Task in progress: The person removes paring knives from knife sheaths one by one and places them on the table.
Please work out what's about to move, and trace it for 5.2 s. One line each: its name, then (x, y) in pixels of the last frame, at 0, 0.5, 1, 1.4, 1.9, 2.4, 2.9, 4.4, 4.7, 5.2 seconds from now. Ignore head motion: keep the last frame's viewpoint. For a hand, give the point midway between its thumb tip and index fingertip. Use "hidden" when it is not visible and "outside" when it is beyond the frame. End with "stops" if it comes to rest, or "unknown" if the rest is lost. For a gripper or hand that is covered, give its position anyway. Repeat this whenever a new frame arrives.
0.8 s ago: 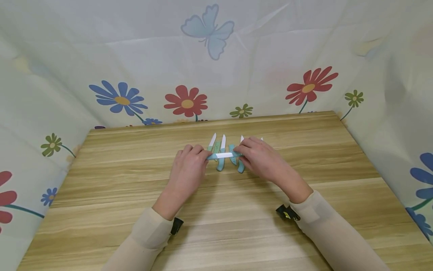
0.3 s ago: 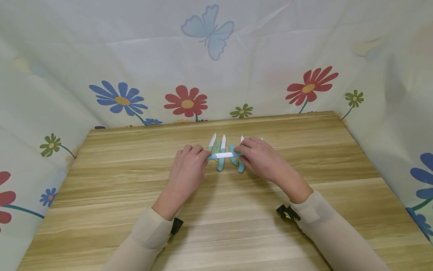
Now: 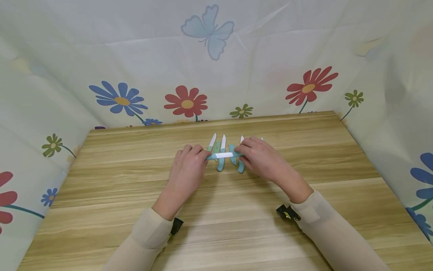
blue-handled paring knife: (216, 156) (215, 156) (215, 155) (215, 155) (215, 155) (215, 155) (215, 155) (210, 152) (208, 151) (205, 148)
left hand: (205, 157) (205, 157) (204, 157) (205, 157) (204, 157) (204, 156) (203, 157) (198, 155) stops

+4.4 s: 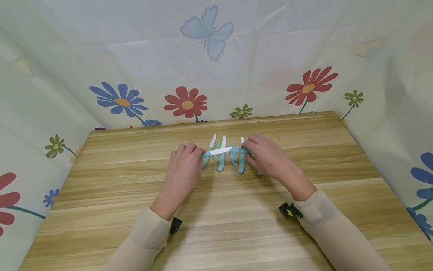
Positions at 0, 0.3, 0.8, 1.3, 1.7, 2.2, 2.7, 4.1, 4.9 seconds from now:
blue-handled paring knife: (210, 153) (208, 152) (205, 148) (201, 147) (196, 146) (190, 145) (185, 144) (188, 148) (191, 149)
blue knife sheath: (241, 151) (241, 150) (241, 149) (239, 150) (231, 148) (218, 142) (205, 142) hidden hidden
left hand: (198, 155) (197, 155) (195, 154) (192, 153) (187, 153) (182, 151) (178, 151) (183, 153) (185, 155)
right hand: (239, 152) (240, 152) (240, 151) (236, 152) (229, 150) (218, 149) (204, 148) (198, 151) (197, 152)

